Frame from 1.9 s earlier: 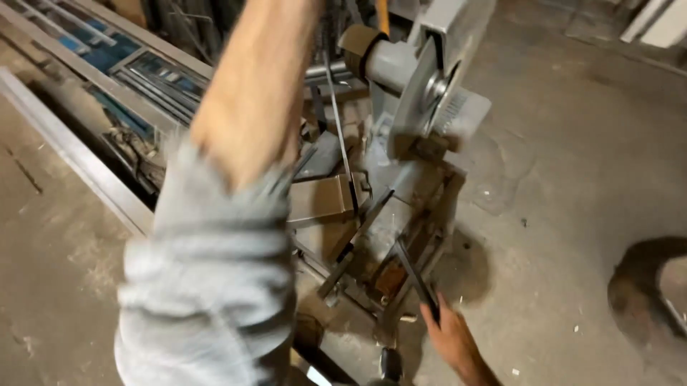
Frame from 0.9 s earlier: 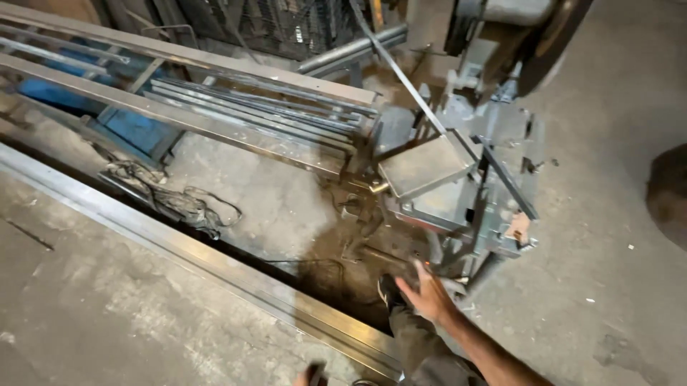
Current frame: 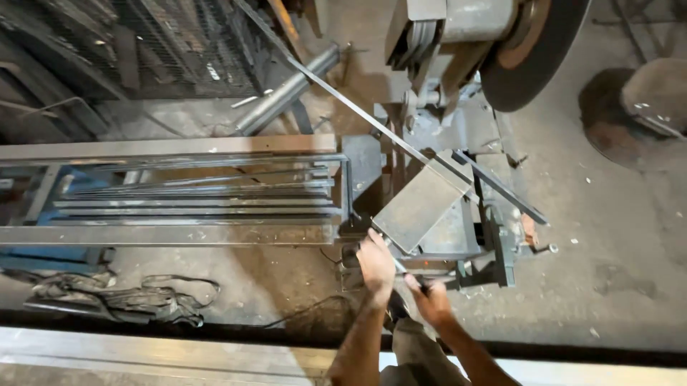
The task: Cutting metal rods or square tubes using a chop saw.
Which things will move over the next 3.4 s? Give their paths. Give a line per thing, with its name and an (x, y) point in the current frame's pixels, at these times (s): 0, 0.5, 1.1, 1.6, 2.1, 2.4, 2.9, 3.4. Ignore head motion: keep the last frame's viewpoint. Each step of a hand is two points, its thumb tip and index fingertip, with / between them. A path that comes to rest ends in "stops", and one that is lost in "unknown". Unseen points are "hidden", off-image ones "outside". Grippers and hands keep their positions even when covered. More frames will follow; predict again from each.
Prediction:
steel vise T-handle: (391, 258) (388, 246) (373, 232) (379, 241) (382, 240) (382, 239) (398, 248) (404, 248)
left hand: (374, 228)/(377, 238) (372, 242)/(374, 237) (372, 226)/(373, 225) (374, 227)/(361, 220) (361, 226)/(354, 213) (382, 245)/(373, 228) (392, 244)/(395, 250) (402, 249)/(399, 239)
right hand: (407, 277)/(409, 289) (390, 267)/(398, 240) (388, 244)/(392, 227) (396, 255)/(395, 269) (405, 256)/(411, 272) (392, 242)/(403, 254) (410, 265)/(418, 262) (416, 260)/(421, 261)

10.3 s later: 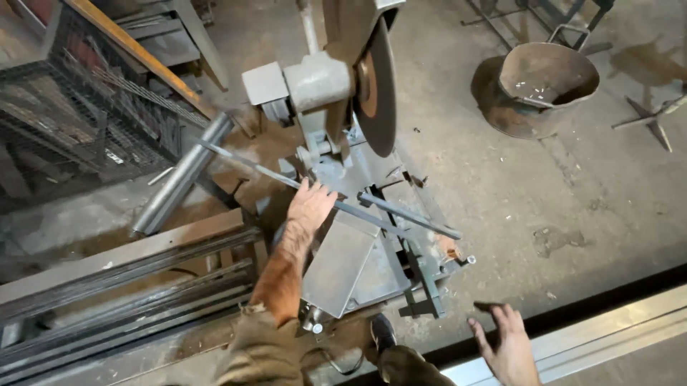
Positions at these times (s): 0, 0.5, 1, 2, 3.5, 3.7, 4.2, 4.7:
long thin metal rod: (301, 188) (275, 178) (261, 173) (271, 176) (270, 174) (274, 174) (275, 179) (276, 181)
steel vise T-handle: (312, 324) (312, 324) (312, 324) (312, 324) (299, 307) (303, 306) (279, 316) (297, 308)
left hand: (327, 195)/(330, 185) (303, 197)/(309, 191) (309, 198)/(310, 193) (314, 201)/(315, 195) (311, 197)/(324, 192) (311, 197)/(323, 193) (308, 199)/(313, 193) (307, 199)/(314, 195)
right hand: (474, 321)/(486, 305) (470, 314)/(483, 303) (437, 323)/(467, 321) (373, 312)/(385, 311) (275, 313)/(308, 304) (287, 303)/(302, 312) (293, 318)/(282, 313) (303, 327)/(301, 318)

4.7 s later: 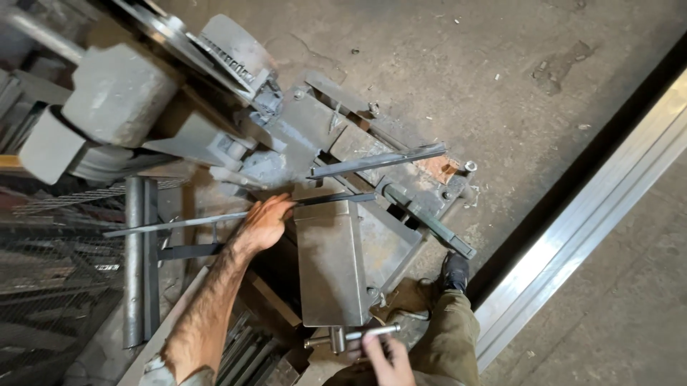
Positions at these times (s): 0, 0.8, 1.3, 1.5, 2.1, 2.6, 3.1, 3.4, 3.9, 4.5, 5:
steel vise T-handle: (341, 338) (345, 351) (345, 357) (345, 352) (342, 347) (340, 336) (342, 356) (341, 359) (336, 369) (348, 350) (355, 338)
left hand: (285, 212)/(291, 202) (283, 212)/(293, 185) (294, 208)/(296, 197) (295, 206)/(296, 194) (282, 208)/(288, 192) (287, 205)/(287, 191) (282, 213)/(288, 197) (294, 211)/(296, 198) (296, 210)/(296, 198) (300, 209)/(301, 198) (303, 210)/(302, 196)
right hand: (360, 345)/(355, 333) (319, 363)/(356, 321) (327, 347)/(357, 341) (327, 344)/(358, 336) (348, 342)/(379, 313) (357, 323)/(383, 298) (340, 362)/(368, 317) (343, 356)/(353, 333) (329, 369)/(345, 333) (364, 327)/(346, 331) (366, 318)/(343, 338)

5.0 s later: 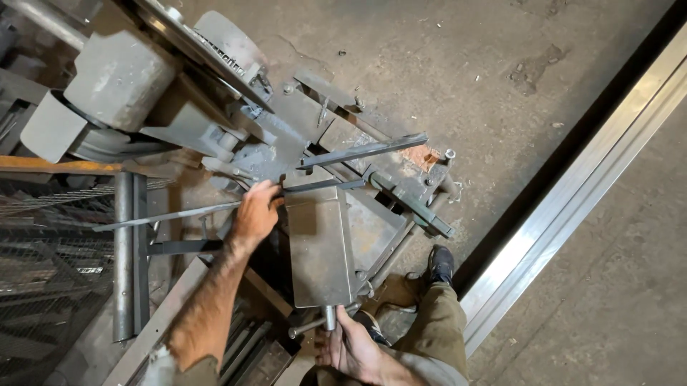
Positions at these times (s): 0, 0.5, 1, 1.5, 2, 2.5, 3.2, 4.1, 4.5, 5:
short dark square tube: (363, 151) (363, 151) (345, 138) (342, 131) (329, 127) (328, 125) stops
long thin metal rod: (231, 205) (211, 185) stops
steel vise T-handle: (328, 318) (336, 298) (291, 315) (308, 300) (317, 289) (323, 288) (320, 291) (315, 299) (309, 295) (312, 284)
left hand: (281, 201)/(280, 187) (301, 292)/(305, 285) (289, 309)/(290, 308) (298, 295)/(288, 296) (299, 289)/(282, 289) (298, 286)/(289, 285) (304, 286)/(292, 287) (357, 261)/(356, 276) (359, 264)/(345, 268) (303, 284)/(319, 290)
right hand: (343, 303)/(320, 323) (349, 283)/(335, 310) (396, 143)/(400, 147) (352, 140)/(346, 137) (346, 155)/(340, 144) (348, 153)/(345, 144) (346, 152)/(345, 143) (340, 150)/(335, 140) stops

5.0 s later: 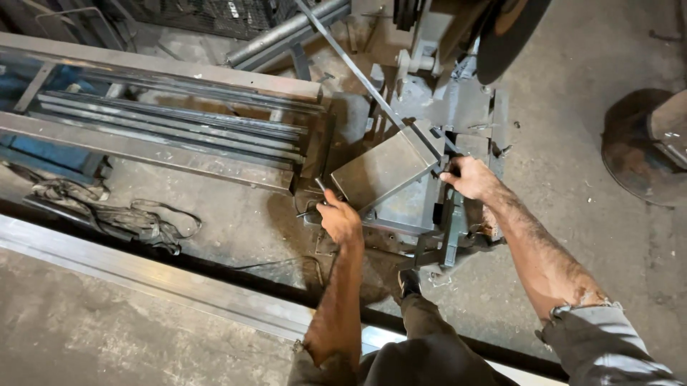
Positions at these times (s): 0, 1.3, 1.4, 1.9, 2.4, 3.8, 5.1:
short dark square tube: (459, 158) (471, 173) (471, 173) (471, 173) (471, 173) (471, 173) (527, 205)
left hand: (330, 192)/(326, 207) (305, 146)/(318, 161) (307, 146)/(318, 161) (308, 147)/(310, 164) (310, 146)/(316, 163) (317, 149)/(324, 159) unknown
right hand: (442, 178)/(449, 172) (354, 229)/(356, 231) (345, 226)/(352, 234) (343, 221)/(344, 234) (340, 215)/(341, 216) (325, 198)/(315, 203) (552, 225)/(532, 220)

